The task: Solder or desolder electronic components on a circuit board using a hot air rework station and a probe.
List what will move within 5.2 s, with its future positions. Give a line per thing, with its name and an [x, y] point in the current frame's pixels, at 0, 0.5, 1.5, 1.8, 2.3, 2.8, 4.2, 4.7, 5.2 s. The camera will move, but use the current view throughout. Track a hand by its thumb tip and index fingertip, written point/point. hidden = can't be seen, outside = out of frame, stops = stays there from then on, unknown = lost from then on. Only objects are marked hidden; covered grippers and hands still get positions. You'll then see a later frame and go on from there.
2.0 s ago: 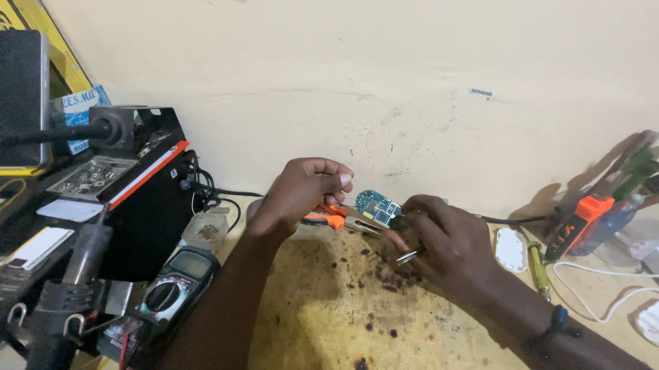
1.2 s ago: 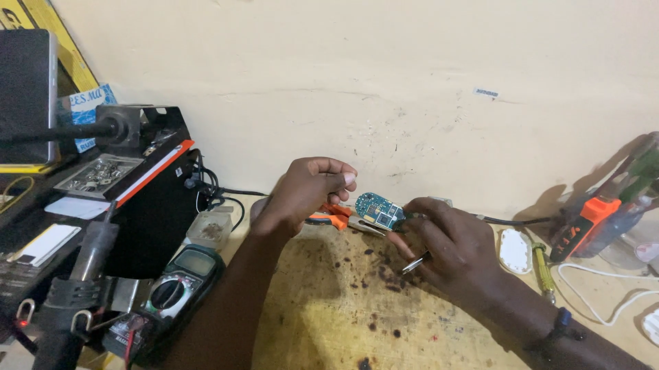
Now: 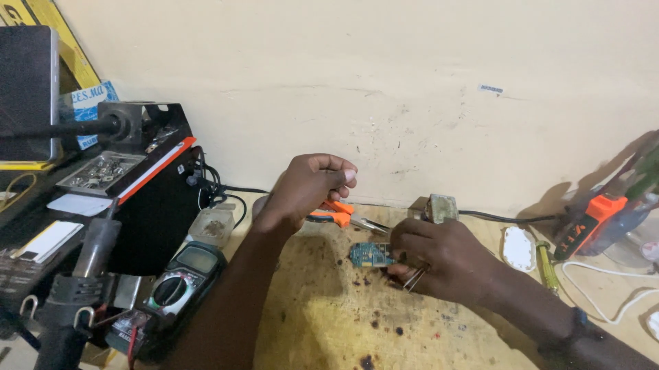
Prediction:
small blue circuit board: [375, 255] [386, 275] [390, 275] [375, 298] stops
metal tweezers: [416, 277] hidden hidden hidden hidden hidden [355, 163] [444, 195] [484, 190]
black hot air gun: [79, 286] [79, 286] [79, 286] [79, 286] [79, 286] [162, 282] [353, 142] [308, 179] [319, 188]
small metal transformer block: [442, 211] [439, 219] [442, 215] [423, 219] [408, 229] [393, 256] stops
left hand: [349, 176]/[354, 177] [355, 181]/[359, 180] [409, 253]/[401, 258] [396, 221]/[387, 227] [380, 190]/[372, 200] [440, 201]/[436, 209] [346, 148]/[359, 133] [244, 133]/[276, 140] [272, 137]/[304, 150]
right hand: [387, 271]/[395, 259] [428, 233]/[418, 208] [428, 235]/[426, 193] [417, 233]/[416, 197] [403, 250]/[405, 198] [108, 353]/[114, 363] [355, 155]/[348, 122] [432, 205]/[415, 140] [456, 209]/[440, 203]

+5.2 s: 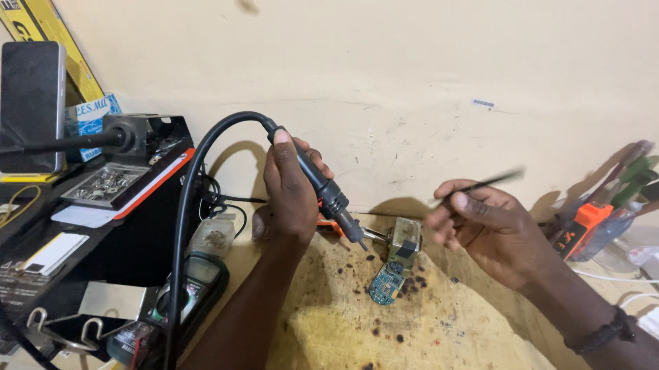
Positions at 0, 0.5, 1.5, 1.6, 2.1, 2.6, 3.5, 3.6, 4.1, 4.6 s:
small blue circuit board: [388, 283] [388, 283] [388, 283] [388, 283] [388, 283] [388, 283] [388, 283] [388, 283] [380, 282] [376, 274]
metal tweezers: [478, 186] [447, 229] [407, 251] [405, 251] [399, 249] [402, 248] hidden hidden hidden hidden
black hot air gun: [321, 186] [329, 192] [351, 209] [351, 209] [350, 208] [351, 208] [346, 206] [344, 205] [323, 192] [324, 192]
left hand: [277, 136]/[306, 149] [290, 136]/[318, 153] [327, 152]/[348, 168] [327, 151]/[348, 167] [328, 151]/[349, 167] [328, 150]/[350, 169] [321, 148]/[343, 166] [317, 148]/[340, 165] [285, 136]/[314, 155] [286, 137]/[314, 155]
right hand: [452, 204]/[437, 199] [431, 256]/[428, 245] [399, 268]/[399, 251] [397, 267]/[395, 248] [395, 258]/[391, 256] [394, 255]/[395, 255] [448, 233]/[428, 233] [441, 246]/[421, 244] [403, 277]/[401, 238] [406, 271]/[397, 236]

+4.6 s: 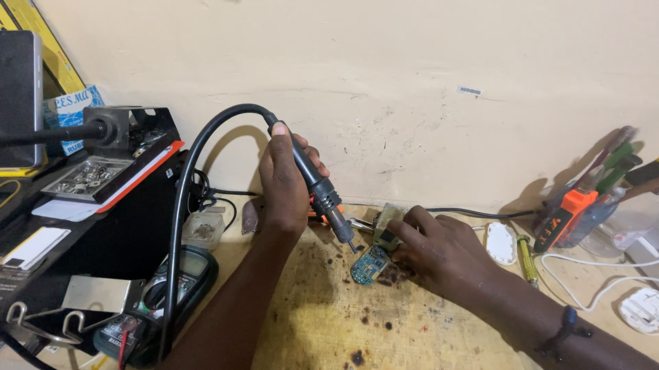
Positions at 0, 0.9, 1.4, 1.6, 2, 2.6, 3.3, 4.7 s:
small blue circuit board: [370, 265] [376, 266] [386, 271] stops
metal tweezers: hidden hidden hidden hidden hidden [452, 174] [423, 238] [420, 244]
black hot air gun: [316, 184] [314, 187] [307, 182] [309, 183] [311, 183] [322, 188] [342, 202] [350, 206]
left hand: [276, 128]/[305, 147] [287, 122]/[312, 142] [273, 121]/[301, 143] [277, 121]/[302, 141] [278, 121]/[304, 140] [291, 125]/[317, 146] [308, 148]/[335, 164] [318, 153]/[342, 168]
right hand: [399, 262]/[390, 227] [392, 249]/[366, 234] [389, 268]/[367, 242] [399, 245]/[392, 191] [399, 239]/[397, 201] [441, 179]/[420, 187] [408, 249]/[418, 232] [405, 254]/[414, 244]

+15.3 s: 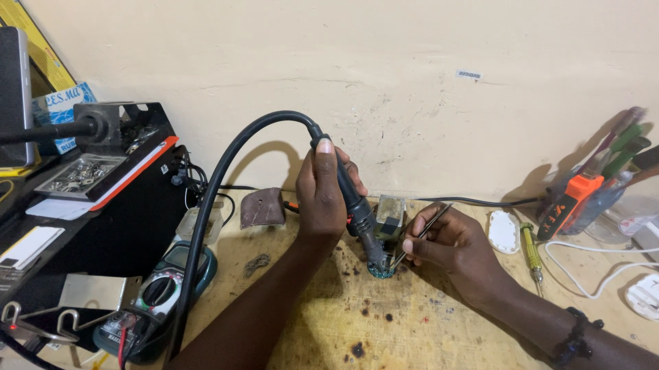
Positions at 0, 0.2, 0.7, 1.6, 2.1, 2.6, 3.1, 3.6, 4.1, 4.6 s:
metal tweezers: [421, 234] [422, 233] [460, 200] [456, 202] [452, 206] [458, 201] [374, 113] [360, 122] [246, 125] [4, 263]
black hot air gun: [352, 200] [351, 199] [224, 140] [277, 110] [267, 108] [274, 113] [335, 155] [331, 163] [251, 157] [43, 299]
left hand: [322, 146]/[348, 161] [322, 146]/[346, 160] [141, 120]/[189, 103] [213, 98]/[229, 105] [197, 103]/[221, 107] [207, 106]/[231, 115] [311, 133]/[306, 146] [322, 151]/[322, 155] [337, 177]/[354, 187] [328, 184]/[343, 187]
right hand: [404, 246]/[414, 235] [406, 245]/[417, 233] [441, 205]/[453, 201] [446, 200]/[452, 200] [439, 206]/[446, 204] [436, 205]/[447, 208] [337, 171]/[340, 147] [346, 168]/[334, 154] [229, 169]/[228, 169] outside/[32, 343]

